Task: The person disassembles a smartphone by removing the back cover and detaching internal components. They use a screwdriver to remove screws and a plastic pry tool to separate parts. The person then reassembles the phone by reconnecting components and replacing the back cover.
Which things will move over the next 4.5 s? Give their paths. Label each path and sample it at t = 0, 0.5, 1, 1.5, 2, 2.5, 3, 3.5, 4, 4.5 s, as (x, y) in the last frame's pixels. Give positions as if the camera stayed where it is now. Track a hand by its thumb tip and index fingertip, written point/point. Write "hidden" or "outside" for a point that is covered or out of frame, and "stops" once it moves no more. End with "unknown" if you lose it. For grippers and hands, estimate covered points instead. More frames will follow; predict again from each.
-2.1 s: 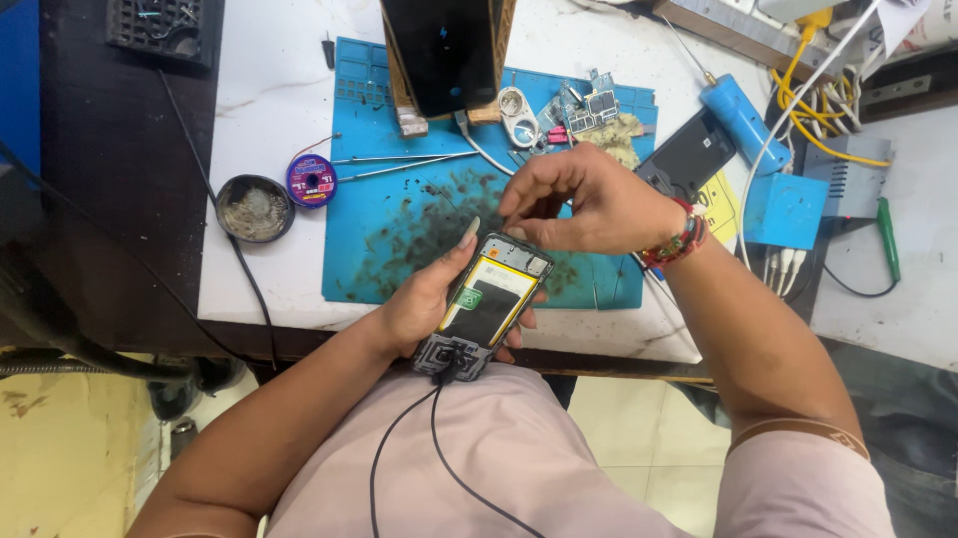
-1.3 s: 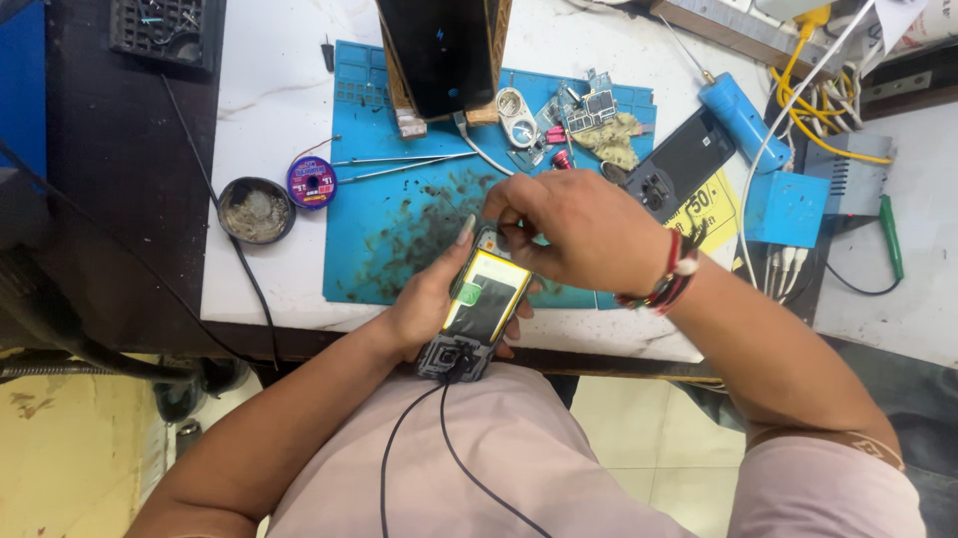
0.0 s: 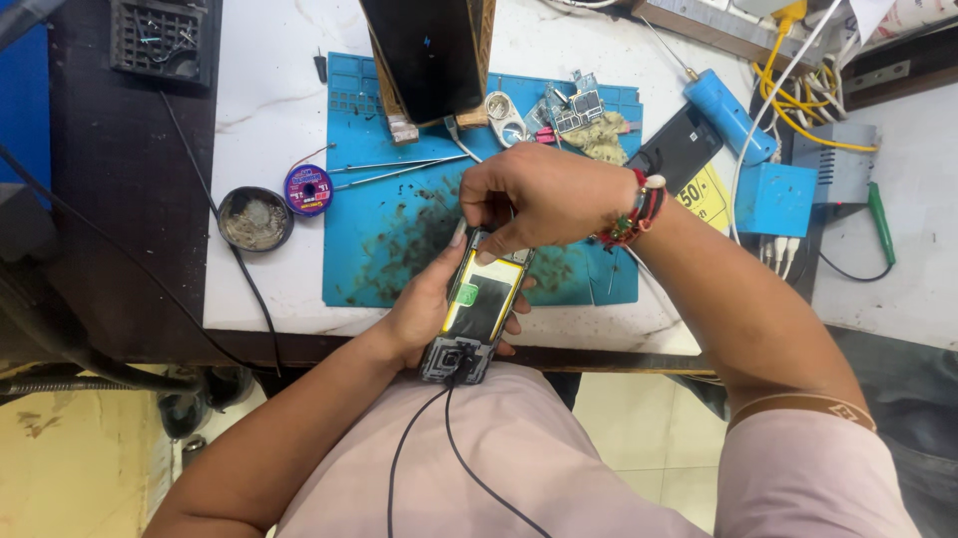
smartphone body with yellow-edged battery: (477, 303) (482, 307) (482, 308) (479, 312) (472, 311) (464, 308) (458, 304) (442, 313) (435, 308) (427, 200)
grey phone midframe with black film: (477, 309) (482, 313) (482, 314) (479, 317) (472, 316) (466, 313) (461, 310) (445, 319) (439, 313) (431, 206)
left hand: (458, 234)/(526, 275) (468, 237)/(529, 285) (464, 245)/(527, 284) (453, 245)/(520, 280) (435, 246)/(510, 276) (416, 250)/(492, 261) (406, 241)/(478, 236) (376, 241)/(478, 253) (354, 238)/(464, 244) (330, 148)/(452, 134)
right hand: (487, 265)/(490, 229) (488, 272)/(499, 236) (500, 273)/(517, 239) (500, 276)/(537, 245) (490, 269)/(536, 249) (477, 250)/(513, 254) (485, 282)/(496, 283) (474, 339)/(485, 332) (493, 360)/(496, 354) (489, 262)/(503, 262)

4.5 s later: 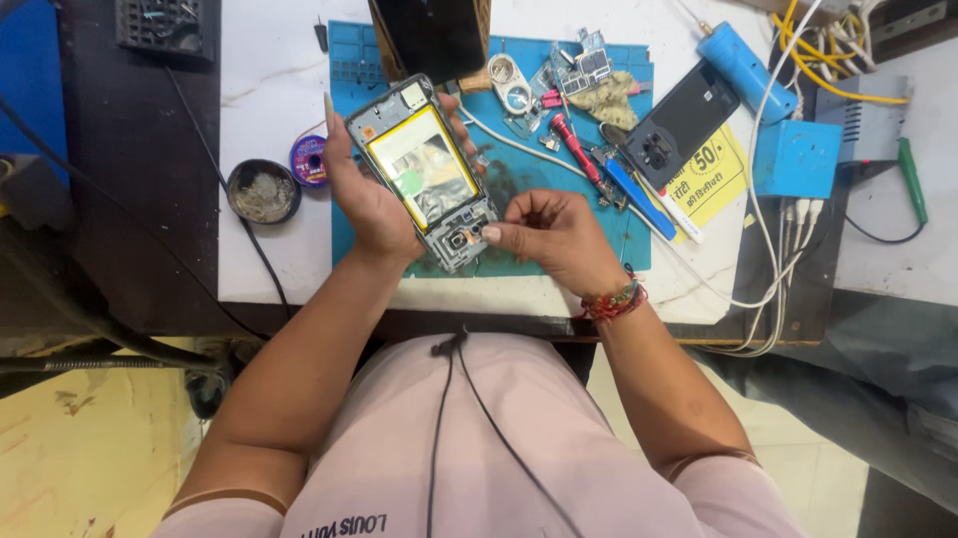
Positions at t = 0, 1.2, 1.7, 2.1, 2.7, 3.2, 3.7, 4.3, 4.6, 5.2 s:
smartphone body with yellow-edged battery: (424, 172) (416, 163) (431, 178) (473, 210) (469, 221) stops
grey phone midframe with black film: (428, 178) (423, 167) (438, 177) (478, 207) (475, 217) stops
red precision screwdriver: (578, 152) (578, 152) (578, 152) (578, 152) (606, 183) (632, 211) (597, 227) (577, 230) (564, 231) (578, 209)
left hand: (324, 120)/(445, 103) (293, 157)/(397, 90) (306, 203)/(403, 112) (451, 224)/(434, 178) (470, 275)/(428, 189) (466, 273)/(439, 194) stops
right hand: (489, 234)/(503, 234) (491, 207)/(495, 235) (506, 213)/(511, 223) (553, 194)/(564, 190) (597, 119)/(602, 83) (638, 224)/(694, 200) (600, 240)/(646, 216) (579, 241)/(617, 217) (572, 240)/(590, 224) (591, 217)/(617, 187)

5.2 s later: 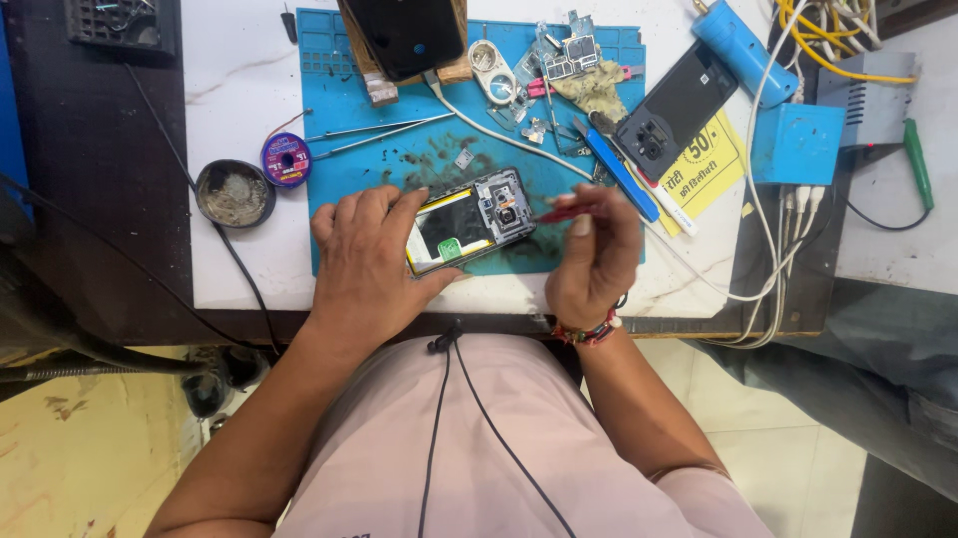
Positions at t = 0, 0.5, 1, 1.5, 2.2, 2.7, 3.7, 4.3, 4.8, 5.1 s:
smartphone body with yellow-edged battery: (452, 227) (452, 226) (450, 228) (451, 227) (450, 228) (450, 229) (464, 245) (471, 207) (469, 193) (467, 196)
grey phone midframe with black film: (458, 223) (458, 222) (457, 223) (457, 222) (456, 223) (457, 224) (467, 252) (501, 204) (508, 196) (509, 196)
red precision screwdriver: (569, 212) (564, 198) (545, 195) (536, 194) (536, 194) (538, 189) (534, 135) stops
left hand: (458, 283)/(423, 193) (458, 283)/(423, 195) (457, 282)/(422, 192) (456, 283)/(421, 195) (456, 285)/(421, 195) (457, 283)/(419, 192) (475, 295)/(450, 225) (492, 249)/(477, 143) (496, 249)/(459, 130) (497, 250)/(459, 134)
right hand: (583, 221)/(610, 191) (579, 208)/(608, 181) (530, 196)/(548, 179) (547, 192)/(555, 172) (565, 188)/(557, 163) (557, 197)/(571, 163) (529, 150)/(498, 167) (562, 146)/(560, 86) (537, 184)/(543, 122) (534, 189)/(556, 117)

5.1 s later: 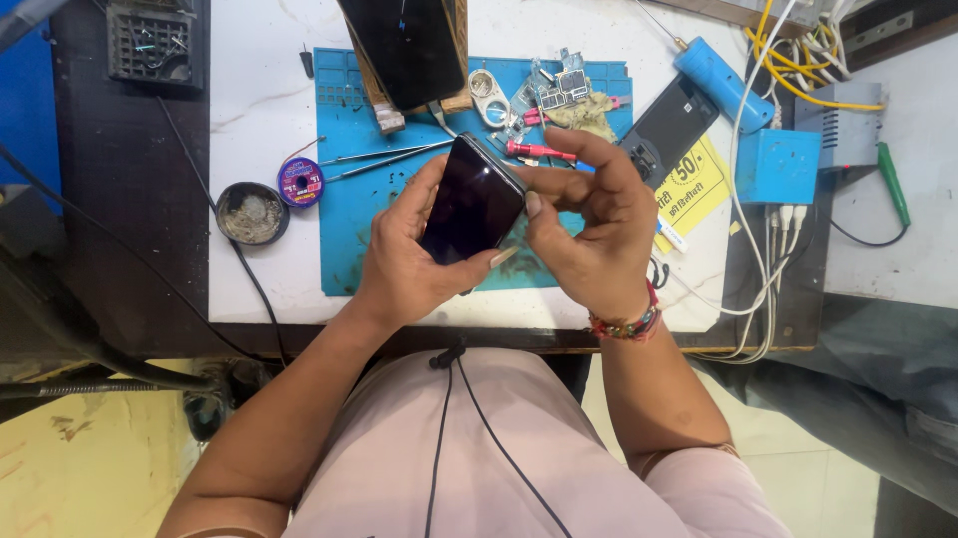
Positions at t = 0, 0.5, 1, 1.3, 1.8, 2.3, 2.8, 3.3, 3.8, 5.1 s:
smartphone body with yellow-edged battery: (472, 208) (471, 218) (408, 217) (400, 212) (392, 220) (390, 220) (466, 252) (465, 252) (463, 245) (456, 242)
grey phone midframe with black film: (510, 209) (517, 197) (454, 200) (456, 197) (538, 119) (552, 125) stops
left hand: (500, 259)/(464, 152) (489, 268)/(462, 160) (403, 217)/(439, 174) (357, 202)/(381, 137) (288, 197)/(374, 128) (280, 210)/(382, 139) (405, 270)/(395, 233) (484, 302)/(482, 264) (498, 299)/(498, 265) (512, 294)/(511, 241)
right hand: (533, 201)/(552, 136) (548, 185)/(577, 149) (457, 268)/(469, 215) (479, 263)/(476, 245) (565, 154)/(565, 134) (466, 289)/(456, 273) (535, 242)/(540, 221) (525, 260)/(530, 247) (516, 256)/(523, 240) (525, 249)/(529, 237)

